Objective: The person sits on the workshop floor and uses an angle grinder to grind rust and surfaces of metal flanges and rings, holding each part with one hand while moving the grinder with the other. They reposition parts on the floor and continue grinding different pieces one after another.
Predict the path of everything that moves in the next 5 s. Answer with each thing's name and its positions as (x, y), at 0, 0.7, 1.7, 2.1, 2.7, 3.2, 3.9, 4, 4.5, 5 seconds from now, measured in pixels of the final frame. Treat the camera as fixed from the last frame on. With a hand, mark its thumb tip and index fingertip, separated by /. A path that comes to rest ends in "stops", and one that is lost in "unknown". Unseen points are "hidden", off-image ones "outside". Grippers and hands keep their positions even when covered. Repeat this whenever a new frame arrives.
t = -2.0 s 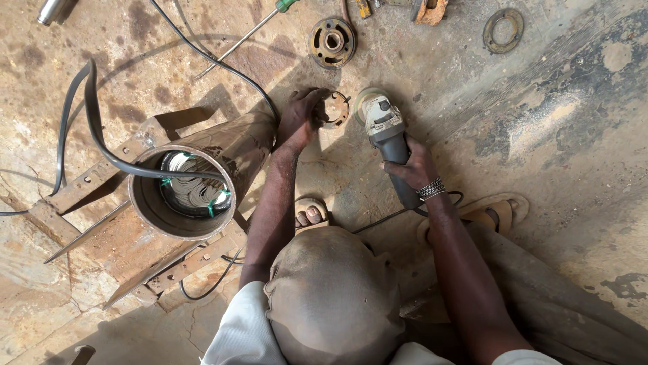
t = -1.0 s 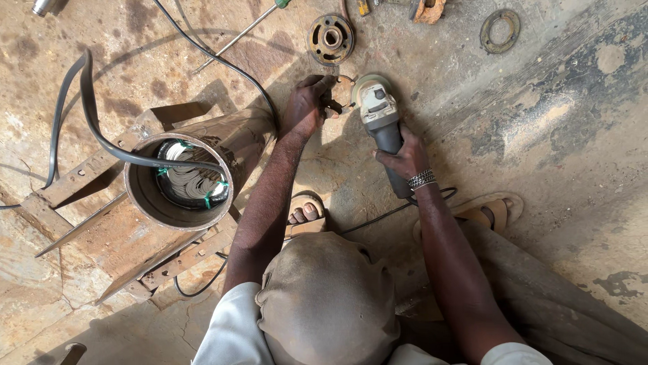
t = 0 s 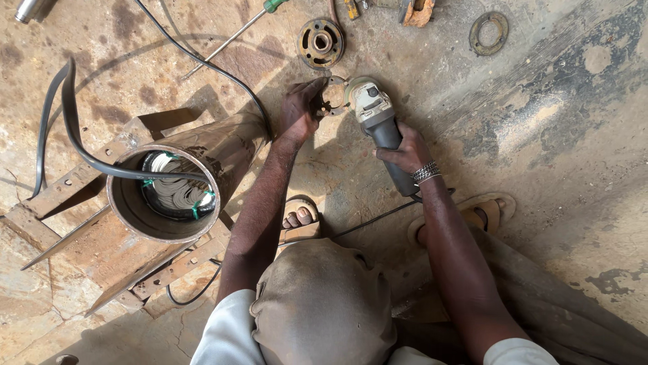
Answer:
angle grinder: (382, 130) (378, 131) (371, 141) (371, 142) (368, 130) (370, 139) (368, 136) (367, 131) (368, 135) (368, 138)
flat rusty metal ring: (333, 95) (330, 95) (325, 112) (324, 112) (322, 110) (322, 104) (319, 100) stops
left hand: (327, 99)/(335, 60) (328, 86)/(336, 60) (326, 129)/(309, 99) (327, 127)/(309, 96) (322, 122)/(316, 78) (314, 104)/(328, 63) (332, 108)/(304, 77) (329, 108)/(306, 73) (326, 106)/(311, 68) (319, 97)/(313, 55)
right hand: (361, 148)/(377, 121) (355, 149)/(373, 120) (355, 161)/(370, 136) (354, 162)/(370, 136) (347, 147)/(363, 119) (348, 155)/(365, 126) (347, 152)/(365, 122) (346, 147)/(365, 116) (347, 152)/(366, 124) (346, 154)/(365, 126)

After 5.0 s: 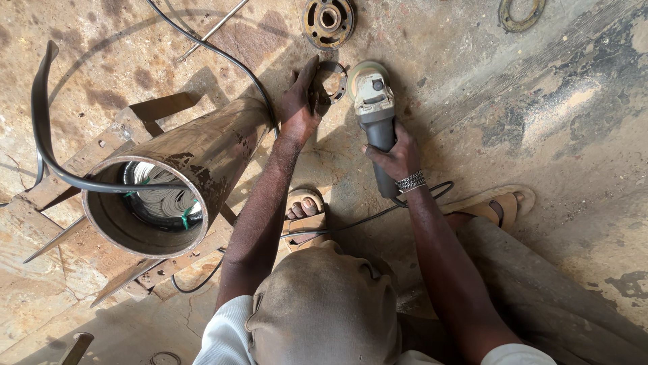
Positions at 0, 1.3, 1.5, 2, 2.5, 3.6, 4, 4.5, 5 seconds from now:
left hand: (326, 81)/(320, 33) (336, 89)/(313, 47) (337, 93)/(316, 48) (331, 94)/(320, 46) (334, 84)/(339, 37) (345, 97)/(309, 60) (335, 96)/(302, 50) (333, 98)/(316, 36) (323, 75)/(325, 29)

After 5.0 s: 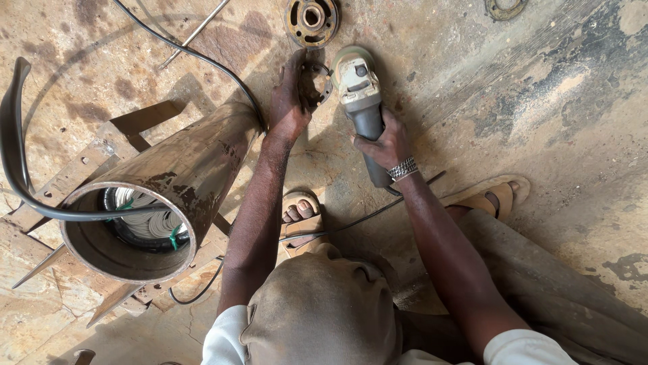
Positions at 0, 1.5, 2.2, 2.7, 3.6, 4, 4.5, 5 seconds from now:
angle grinder: (364, 114) (419, 113) (435, 110) (414, 107) (380, 97) (390, 91) (382, 101) (391, 97)
flat rusty metal ring: (315, 83) (352, 69) (348, 80) (352, 69) (351, 74) (353, 71) (352, 72) (350, 80)
left hand: (310, 75)/(309, 27) (364, 108)/(328, 53) (355, 97)/(346, 30) (370, 89)/(329, 38) (359, 83)/(331, 49) (355, 87)/(331, 51) (359, 87)/(333, 51) (347, 89)/(335, 48)
right hand: (345, 134)/(364, 102) (399, 131)/(411, 112) (414, 127)/(428, 109) (393, 129)/(407, 105) (362, 115)/(382, 82) (362, 113)/(383, 85) (360, 120)/(383, 89) (369, 117)/(387, 91)

